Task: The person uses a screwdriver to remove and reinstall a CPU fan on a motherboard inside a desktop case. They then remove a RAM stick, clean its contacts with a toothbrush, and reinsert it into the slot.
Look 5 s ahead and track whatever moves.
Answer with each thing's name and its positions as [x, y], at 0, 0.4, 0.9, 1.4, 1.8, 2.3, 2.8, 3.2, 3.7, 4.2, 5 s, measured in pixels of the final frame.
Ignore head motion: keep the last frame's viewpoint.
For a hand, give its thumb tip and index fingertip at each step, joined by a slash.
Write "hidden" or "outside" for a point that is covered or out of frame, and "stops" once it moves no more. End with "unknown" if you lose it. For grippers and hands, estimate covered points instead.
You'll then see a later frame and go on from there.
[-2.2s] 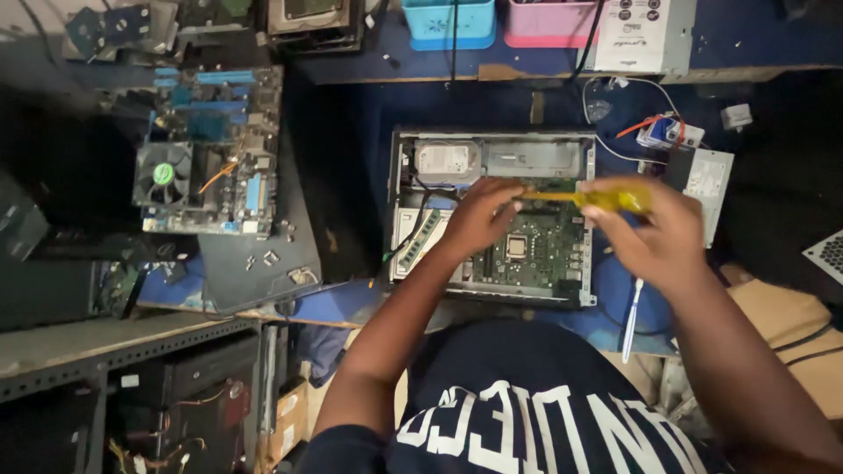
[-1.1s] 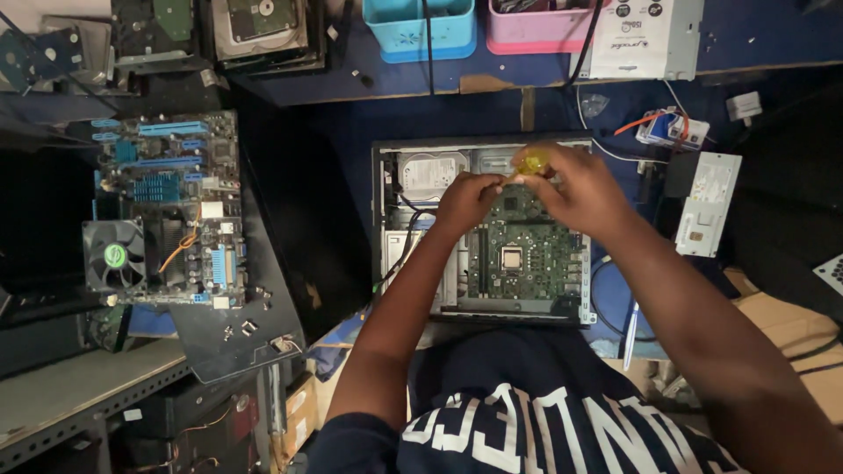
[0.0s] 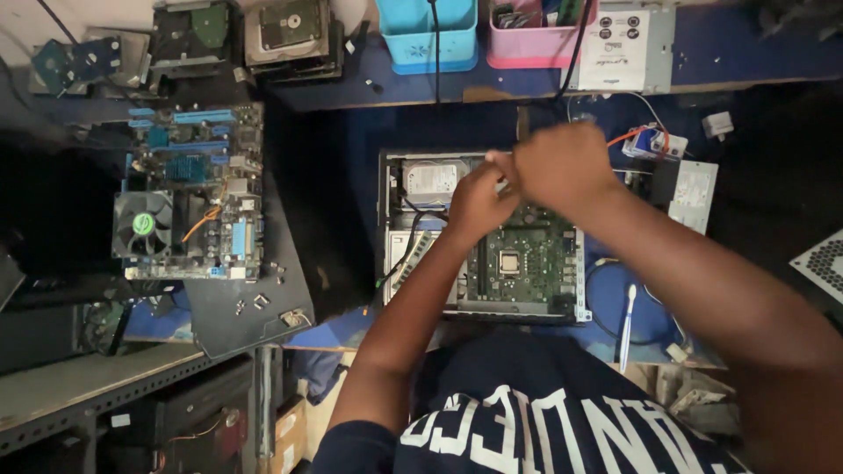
yellow-handled screwdriver: [504, 183] [500, 182] [493, 174] [481, 172] [484, 168] [526, 219] [473, 298] [436, 246] [446, 236] [451, 240] [451, 242]
left hand: [517, 188]/[513, 175] [518, 180]/[512, 174] [506, 167]/[504, 137] [499, 163]/[491, 144] [493, 163]/[492, 154] [528, 231]/[516, 206] [457, 326]/[450, 319] [423, 278]/[418, 265] [436, 267]/[443, 255] [441, 275]/[445, 260] [441, 273]/[444, 261]
right hand: [508, 168]/[545, 171] [508, 164]/[542, 156] [505, 173]/[497, 164] [510, 167]/[490, 148] [504, 165]/[505, 155] [547, 234]/[552, 212] [546, 336]/[559, 305] [569, 289]/[583, 274] [575, 252]/[585, 251] stops

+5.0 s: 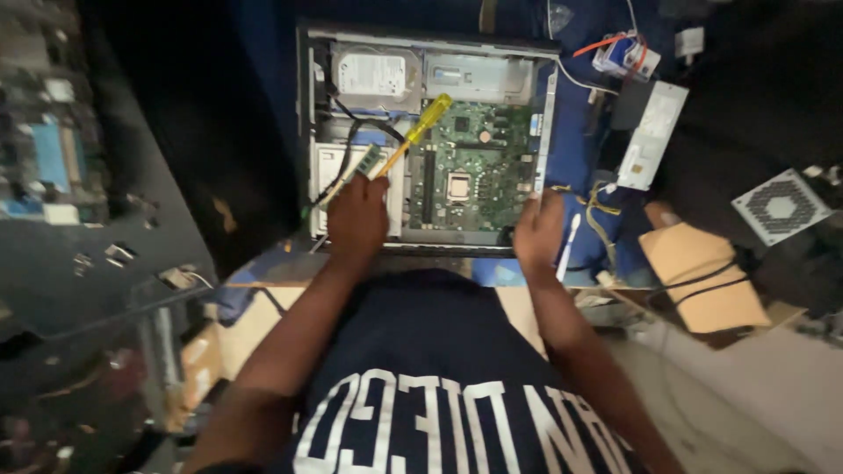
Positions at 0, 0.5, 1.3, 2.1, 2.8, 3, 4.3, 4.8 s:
right hand: [534, 184]/[538, 180] [535, 187]/[540, 184] [532, 190]/[536, 189] [533, 189]/[539, 188] [533, 188]/[539, 189] [534, 187]/[539, 187] [284, 290]/[271, 312] [294, 301]/[281, 308]

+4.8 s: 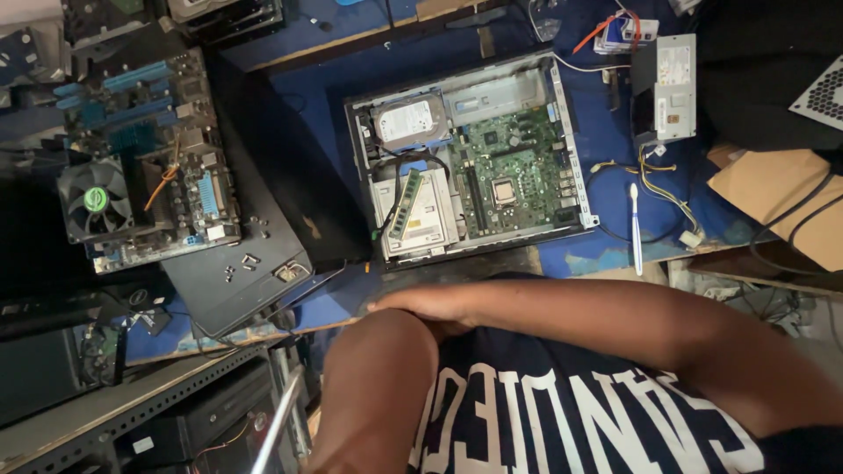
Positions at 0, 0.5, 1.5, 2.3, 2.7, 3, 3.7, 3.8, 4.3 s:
yellow-handled screwdriver: hidden [309, 400] [468, 215] [458, 215] [457, 211] [456, 212] [456, 210] stops
right hand: [378, 305]/[371, 321] [392, 309]/[403, 311] unknown

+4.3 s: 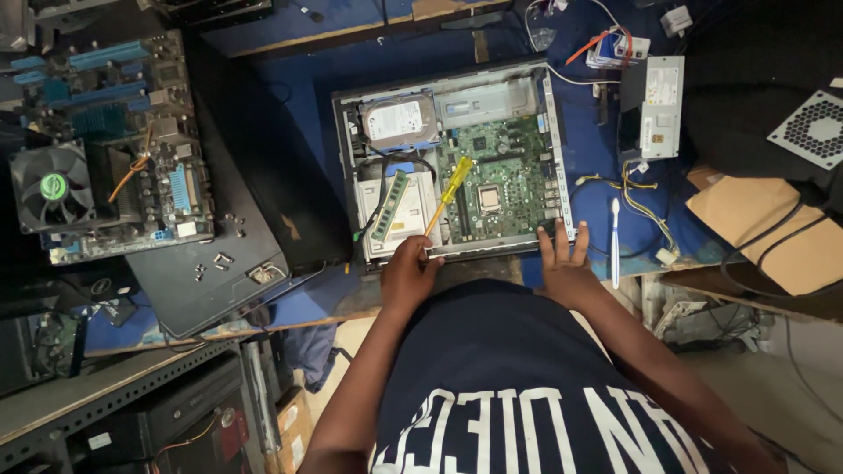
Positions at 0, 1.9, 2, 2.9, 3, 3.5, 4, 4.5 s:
black CPU cooler fan: hidden hidden [811, 61] [499, 197] stops

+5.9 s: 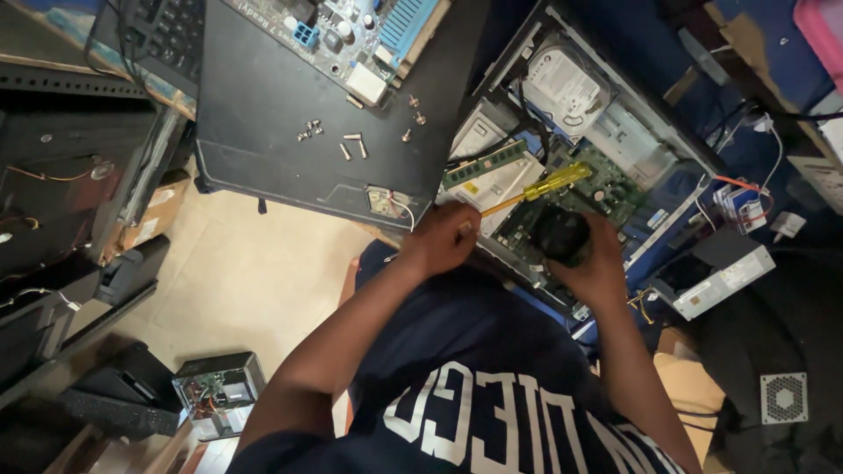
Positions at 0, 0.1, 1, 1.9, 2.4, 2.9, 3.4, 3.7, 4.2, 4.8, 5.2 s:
yellow-handled screwdriver: [515, 200] [515, 201] [515, 201] [515, 200] [515, 200] [515, 202] [515, 201] [515, 200] [512, 198] [701, 333] [654, 317]
black CPU cooler fan: [561, 234] [561, 234] [564, 234] [562, 234] [559, 233] [559, 233] [561, 232] [561, 231] [558, 232] [585, 254] [585, 254]
left hand: [475, 231]/[474, 225] [475, 231]/[475, 225] [477, 233]/[475, 226] [477, 231]/[474, 226] [476, 231]/[475, 226] [476, 233]/[474, 228] [477, 233]/[473, 227] [476, 233]/[473, 228] [474, 233]/[468, 225] [617, 307]/[637, 290] [603, 294]/[619, 289]
right hand: [550, 262]/[580, 214] [550, 262]/[581, 214] [552, 263]/[583, 214] [552, 264]/[584, 213] [552, 265]/[582, 214] [551, 262]/[581, 215] [552, 262]/[581, 212] [553, 264]/[582, 212] [549, 264]/[587, 207] [746, 358]/[791, 356] [666, 341]/[716, 344]

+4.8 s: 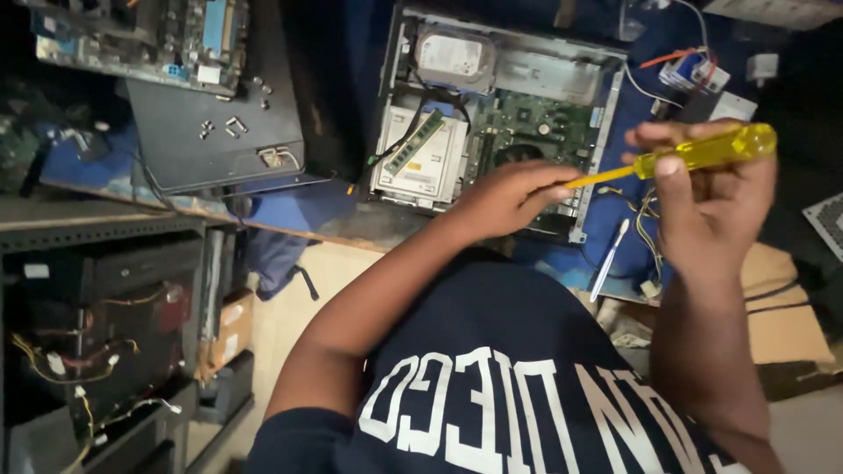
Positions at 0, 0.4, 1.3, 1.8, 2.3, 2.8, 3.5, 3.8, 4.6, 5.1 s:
yellow-handled screwdriver: [635, 169] [611, 189] [582, 193] [588, 198] [603, 210] [587, 210] [598, 212] [609, 197] [620, 227] [619, 135]
left hand: [567, 194]/[579, 172] [572, 201]/[585, 189] [539, 196]/[564, 191] [565, 205]/[572, 197] [585, 212]/[610, 191] [595, 226]/[621, 180] [599, 229]/[625, 208] [604, 210]/[628, 179] [590, 225]/[617, 226] [590, 144]/[611, 138]
right hand: [663, 158]/[696, 132] [613, 195]/[649, 169] [612, 216]/[617, 181] [592, 218]/[619, 198] [592, 222]/[629, 207] [596, 236]/[628, 207] [610, 223]/[647, 223] [613, 231]/[636, 202] [636, 253]/[655, 222] [655, 146]/[685, 112]

